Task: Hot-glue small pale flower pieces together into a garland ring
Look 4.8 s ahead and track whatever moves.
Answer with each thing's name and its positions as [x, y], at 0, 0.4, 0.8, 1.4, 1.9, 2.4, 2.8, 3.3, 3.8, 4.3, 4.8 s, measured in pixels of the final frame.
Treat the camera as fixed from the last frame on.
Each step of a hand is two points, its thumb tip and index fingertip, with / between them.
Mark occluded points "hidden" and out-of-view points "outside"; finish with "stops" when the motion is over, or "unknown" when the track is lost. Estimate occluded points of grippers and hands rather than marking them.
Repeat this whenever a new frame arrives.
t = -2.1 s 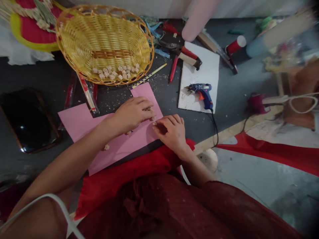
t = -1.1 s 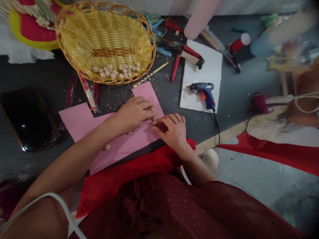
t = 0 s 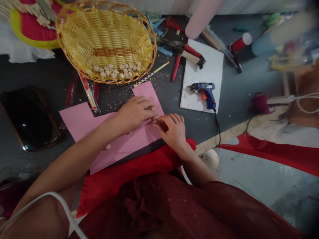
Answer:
blue hot glue gun: [206, 90] [206, 90] [206, 90] [206, 90] [206, 90] [206, 89] [221, 93] [188, 113] [182, 115] [182, 115] [187, 113]
small pale flower piece: [155, 121] [155, 121] [154, 120] [149, 130] hidden hidden hidden [156, 122] stops
left hand: [150, 116]/[156, 115] [150, 116]/[156, 116] [147, 118]/[149, 118] [150, 132]/[148, 132] [157, 123]/[152, 125] [155, 122]/[152, 125] stops
right hand: [154, 123]/[157, 122] [154, 122]/[157, 124] [154, 122]/[157, 124] [166, 124]/[167, 120] [207, 104]/[213, 97] [208, 101]/[211, 100] [212, 112]/[214, 104] [192, 125]/[185, 121] [185, 127]/[182, 123] [184, 127]/[182, 122] [190, 124]/[185, 120]

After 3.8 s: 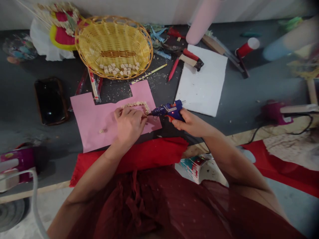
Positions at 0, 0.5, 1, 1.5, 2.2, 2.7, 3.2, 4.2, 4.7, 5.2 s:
blue hot glue gun: [171, 111] [171, 110] [176, 109] [201, 89] stops
right hand: [171, 122]/[171, 119] [171, 121]/[171, 118] [176, 119]/[175, 117] [196, 101]/[203, 103] [148, 102]/[141, 101] stops

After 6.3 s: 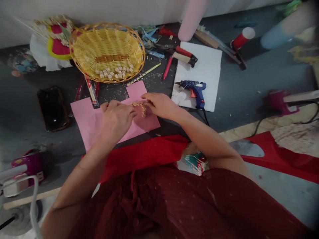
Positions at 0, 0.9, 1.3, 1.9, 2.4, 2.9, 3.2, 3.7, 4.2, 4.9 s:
curved pale flower garland: [136, 104] [142, 110] [144, 110] [145, 111] [144, 111] [145, 110] [144, 110] [129, 105] stops
small pale flower piece: [103, 133] [103, 133] [103, 133] [103, 133] [103, 133] [103, 133] [103, 133] [103, 133] [102, 135] [129, 142]
left hand: [136, 111]/[134, 113] [142, 109]/[148, 106] [142, 108]/[148, 105] [141, 106]/[148, 104] [141, 108]/[147, 104] [141, 108]/[148, 104] [141, 108]/[147, 104] [115, 101]/[125, 94] [103, 135]/[101, 127] [129, 142]/[129, 139]
right hand: [147, 103]/[142, 99] [143, 117]/[149, 116] [146, 114]/[148, 115] [146, 113]/[148, 115] [147, 114]/[146, 116] [146, 113]/[148, 115] [146, 114]/[147, 115] [150, 116]/[146, 116] [153, 128]/[155, 132] [141, 148]/[139, 143]

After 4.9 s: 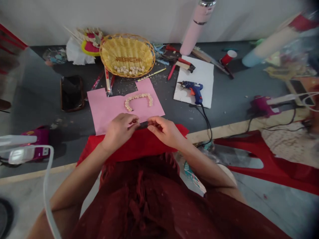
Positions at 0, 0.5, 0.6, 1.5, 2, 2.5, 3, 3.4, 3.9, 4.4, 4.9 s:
pink paper sheet: [125, 109] [125, 109] [125, 109] [125, 109] [125, 109] [125, 109] [125, 109] [125, 109] [125, 109] [125, 109] [119, 114]
curved pale flower garland: [138, 96] [138, 96] [138, 96] [138, 96] [138, 96] [138, 96] [138, 96] [138, 96] [138, 96] [138, 96] [134, 103]
small pale flower piece: [138, 121] [141, 127] [141, 126] [134, 112] [134, 112] [133, 112] [133, 112] [134, 111] [133, 110] [127, 118] [127, 118]
left hand: [138, 123]/[138, 121] [136, 131]/[140, 128] [133, 131]/[136, 126] [120, 114]/[126, 113] [123, 114]/[127, 112] [123, 115]/[127, 113] [122, 115]/[127, 113] [123, 115]/[127, 113] [123, 115]/[126, 114] [121, 120]/[120, 108] [113, 123]/[112, 112]
right hand: [149, 128]/[147, 124] [140, 130]/[141, 128] [141, 128]/[141, 125] [135, 113]/[136, 112] [136, 113]/[136, 112] [135, 113]/[135, 112] [135, 112]/[134, 111] [134, 112]/[135, 111] [136, 110]/[136, 107] [155, 126]/[150, 123] [157, 130]/[154, 126]

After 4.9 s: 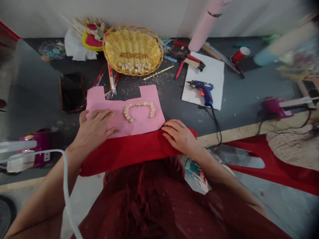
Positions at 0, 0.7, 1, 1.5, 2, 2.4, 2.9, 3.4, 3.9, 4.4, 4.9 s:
left hand: [118, 125]/[117, 113] [132, 133]/[138, 128] [143, 124]/[148, 120] [146, 124]/[151, 112] [146, 123]/[150, 112] [146, 123]/[150, 114] [124, 134]/[127, 126] [121, 140]/[125, 134] [128, 144]/[132, 138] stops
right hand: [165, 133]/[161, 129] [161, 118]/[157, 117] [158, 117]/[156, 116] [160, 115]/[156, 110] [160, 115]/[155, 110] [161, 116]/[156, 112] [163, 131]/[162, 132] [188, 118]/[189, 121] [153, 127]/[150, 127] [148, 126]/[146, 126] [131, 121]/[135, 119]

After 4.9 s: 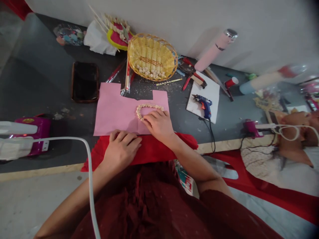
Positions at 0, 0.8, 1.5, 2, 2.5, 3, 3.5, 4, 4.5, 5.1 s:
blue hot glue gun: [204, 102] [204, 102] [205, 103] [222, 100] [189, 105] [183, 112] [176, 124] stops
small pale flower piece: [142, 119] [142, 118] [142, 118] [141, 120] [143, 118] [146, 122] [145, 126] stops
left hand: [139, 143]/[142, 139] [138, 142]/[142, 138] [138, 123]/[136, 119] [141, 121]/[137, 123] [144, 117]/[137, 122] [148, 123]/[144, 123] [149, 127]/[144, 127] [147, 127]/[143, 128] [149, 128]/[145, 129] [149, 127]/[145, 128]
right hand: [143, 120]/[145, 120] [198, 116]/[199, 111] [206, 111]/[207, 113] [212, 114]/[214, 109] [188, 117]/[183, 112] [189, 123]/[179, 121] [182, 134]/[176, 137] stops

